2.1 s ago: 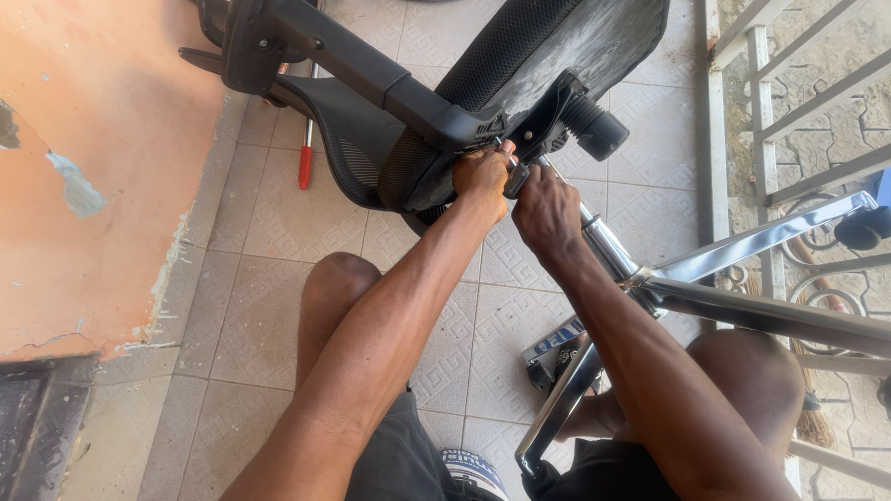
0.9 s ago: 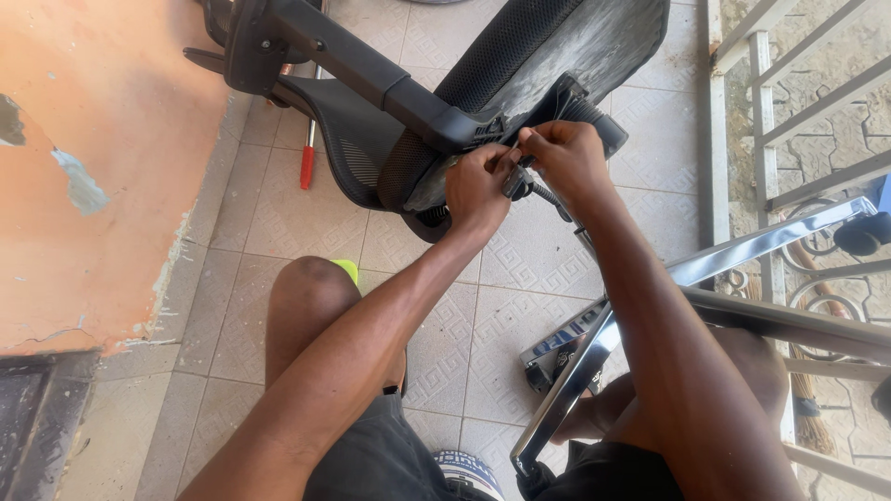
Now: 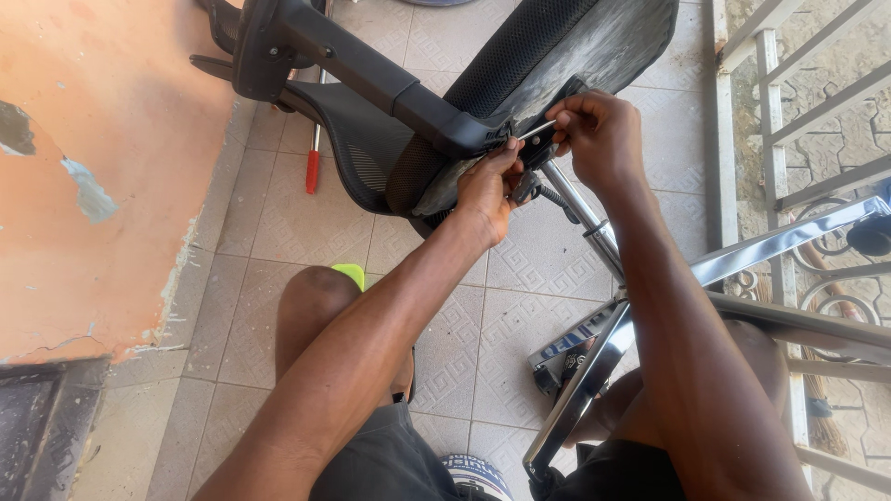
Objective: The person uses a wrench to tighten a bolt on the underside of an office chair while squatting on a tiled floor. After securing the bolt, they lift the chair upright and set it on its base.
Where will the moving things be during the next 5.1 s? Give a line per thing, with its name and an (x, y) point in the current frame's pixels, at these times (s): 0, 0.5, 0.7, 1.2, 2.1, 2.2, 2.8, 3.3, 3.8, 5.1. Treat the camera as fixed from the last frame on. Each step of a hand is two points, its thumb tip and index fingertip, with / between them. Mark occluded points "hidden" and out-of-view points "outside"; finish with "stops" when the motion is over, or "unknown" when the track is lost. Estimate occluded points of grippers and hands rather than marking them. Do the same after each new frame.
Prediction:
silver L-shaped hex key: (536, 131) (538, 132) (536, 130) (538, 132) (536, 128) (536, 127) (525, 135) (525, 139) (519, 145) (510, 156)
left hand: (518, 138)/(523, 148) (523, 141)/(523, 153) (516, 139)/(527, 148) (520, 141)/(530, 153) (519, 138)/(533, 146) (518, 137)/(532, 146) (518, 131)/(528, 140) (521, 140)/(523, 138) (514, 156)/(518, 153) (500, 162)/(506, 157)
right hand: (560, 113)/(554, 117) (562, 114)/(554, 118) (558, 113)/(550, 116) (560, 113)/(553, 114) (559, 106)/(551, 106) (559, 106)/(551, 106) (539, 131)/(538, 109) (542, 129)/(539, 103) (524, 130)/(522, 118) (507, 141)/(521, 142)

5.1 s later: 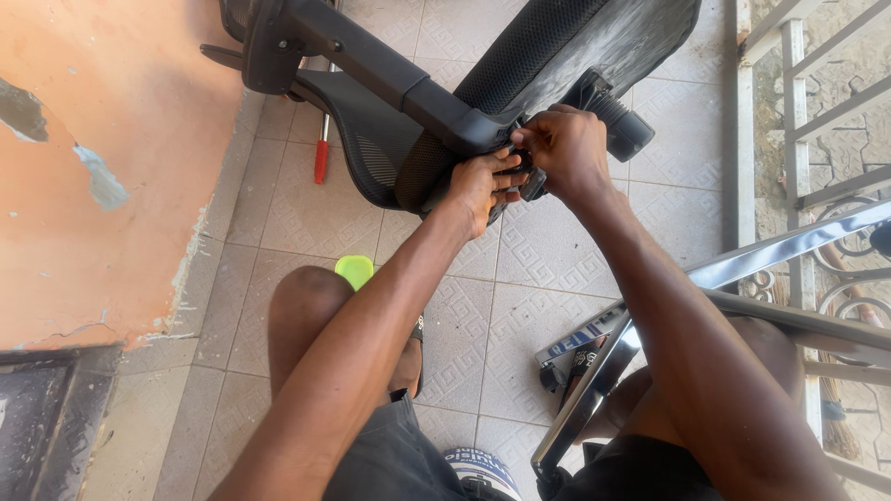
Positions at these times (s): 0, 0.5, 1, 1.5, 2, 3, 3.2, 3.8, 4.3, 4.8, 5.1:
left hand: (506, 153)/(513, 149) (523, 144)/(526, 163) (512, 146)/(523, 166) (501, 162)/(509, 163) (497, 155)/(508, 179) (488, 150)/(500, 169) (503, 167)/(510, 188) (505, 169)/(519, 173) (500, 168)/(511, 173) (496, 166)/(508, 174) (499, 163)/(513, 169)
right hand: (514, 132)/(528, 133) (514, 135)/(523, 142) (511, 142)/(522, 141) (515, 138)/(524, 142) (522, 116)/(516, 138) (511, 120)/(503, 141) (528, 137)/(528, 153) (515, 144)/(524, 139) stops

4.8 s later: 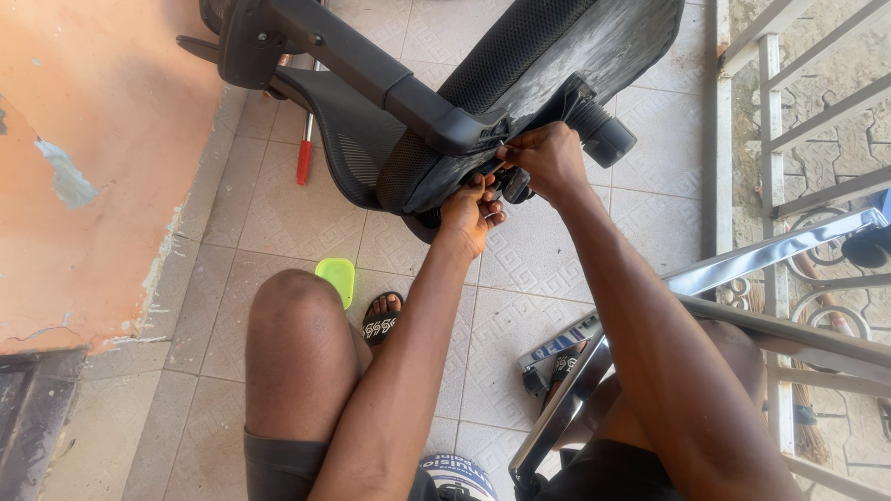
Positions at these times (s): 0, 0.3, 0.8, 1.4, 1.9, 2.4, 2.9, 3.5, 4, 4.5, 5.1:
left hand: (479, 173)/(490, 181) (482, 171)/(496, 177) (500, 164)/(511, 172) (497, 167)/(503, 168) (496, 171)/(503, 166) (495, 178)/(503, 177) (496, 178)/(508, 176) (502, 181)/(512, 183) (499, 175)/(508, 180) (494, 167)/(492, 185) (491, 175)/(492, 192)

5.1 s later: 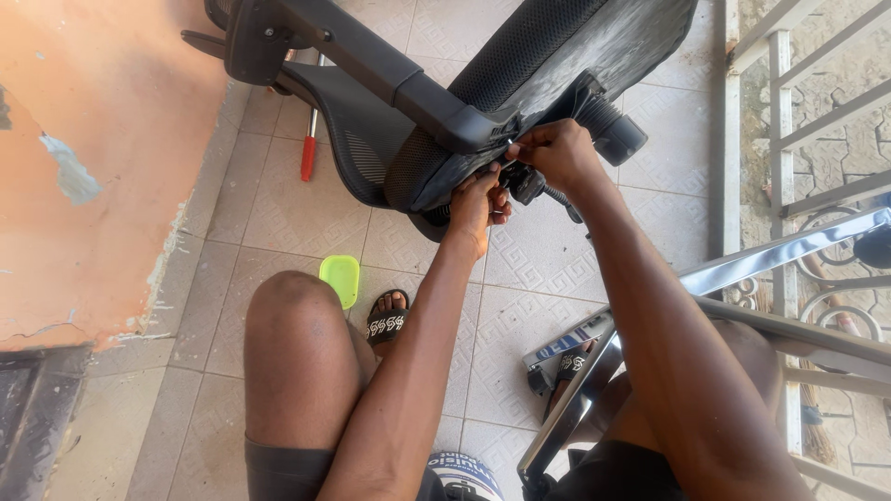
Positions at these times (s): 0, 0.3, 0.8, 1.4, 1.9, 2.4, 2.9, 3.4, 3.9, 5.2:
silver L-shaped hex key: (504, 166) (503, 168) (504, 169) (498, 167) (493, 160) (495, 155) (510, 149) (533, 134) (520, 150) (519, 156)
left hand: (497, 165)/(497, 183) (491, 167)/(487, 191) (490, 167)/(494, 192) (488, 162)/(500, 179) (496, 163)/(507, 167) (480, 165)/(497, 166) (504, 140)/(507, 161) (529, 144)/(519, 148) (518, 149)/(513, 145) (515, 142)/(519, 145)
right hand: (511, 151)/(517, 149) (511, 148)/(516, 150) (509, 146)/(513, 148) (503, 154)/(510, 157) (511, 157)/(522, 151) (476, 168)/(522, 159) (497, 135)/(516, 147) (557, 97)/(546, 137) (525, 134)/(527, 159) (523, 150)/(518, 152)

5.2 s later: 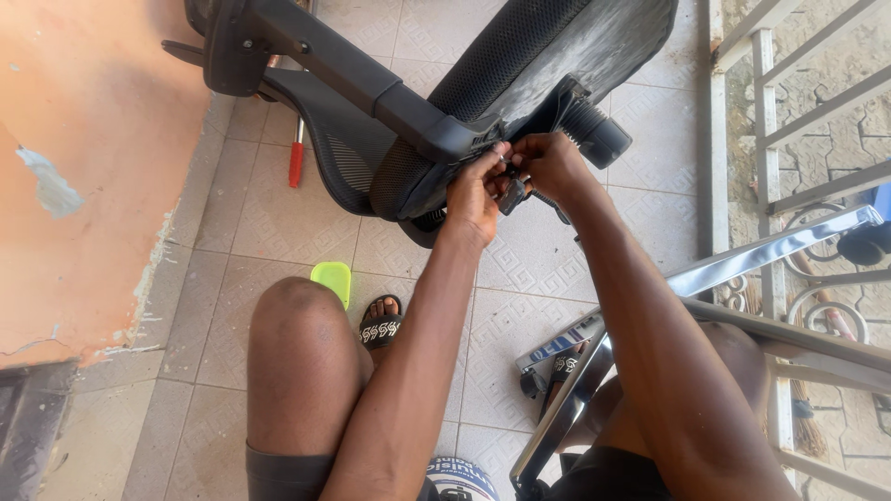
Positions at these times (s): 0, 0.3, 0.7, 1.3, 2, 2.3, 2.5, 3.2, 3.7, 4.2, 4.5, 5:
silver L-shaped hex key: (507, 161) (505, 154) (496, 171) (495, 175) (497, 167) (491, 179) (492, 183) (485, 167) (481, 174) (484, 175) (481, 174) (478, 169)
left hand: (502, 147)/(506, 150) (506, 157)/(509, 156) (471, 169)/(483, 166) (503, 174)/(495, 186) (499, 172)/(497, 168) (499, 169)/(486, 173) (493, 176)/(489, 179) (478, 172)/(481, 164) (465, 179)/(465, 178) (467, 181)/(468, 179) (468, 179)/(480, 175) (465, 176)/(482, 178)
right hand: (510, 155)/(506, 157) (507, 156)/(502, 155) (521, 161)/(515, 152) (537, 181)/(522, 180) (500, 158)/(510, 169) (502, 151)/(505, 152) (504, 150)/(508, 155) (502, 152)/(510, 156) (492, 161)/(503, 164) (494, 154)/(500, 161) (492, 152)/(497, 159) (487, 149)/(494, 161)

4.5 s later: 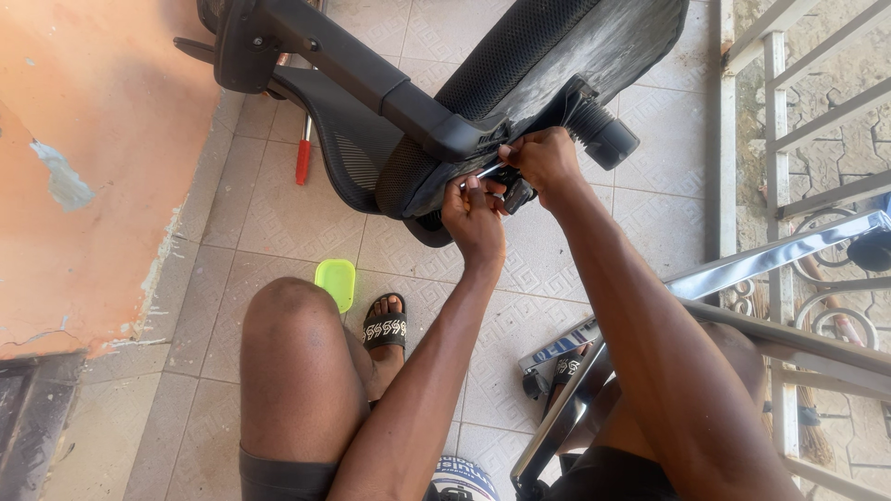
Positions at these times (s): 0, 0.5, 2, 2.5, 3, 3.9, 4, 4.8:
silver L-shaped hex key: (487, 171) (484, 166) (485, 148) (503, 142) (520, 146) (509, 156) stops
left hand: (474, 176)/(486, 172) (471, 173)/(488, 175) (484, 153)/(497, 150) (507, 144)/(516, 139) (525, 140)/(503, 153) (519, 151)/(512, 160) (523, 147)/(522, 146) (507, 153)/(524, 155)
right hand: (499, 148)/(503, 156) (494, 145)/(501, 158) (477, 150)/(505, 137) (502, 132)/(503, 124) (539, 125)/(543, 134) (523, 161)/(521, 159) (524, 161)/(526, 154) (530, 153)/(524, 145)

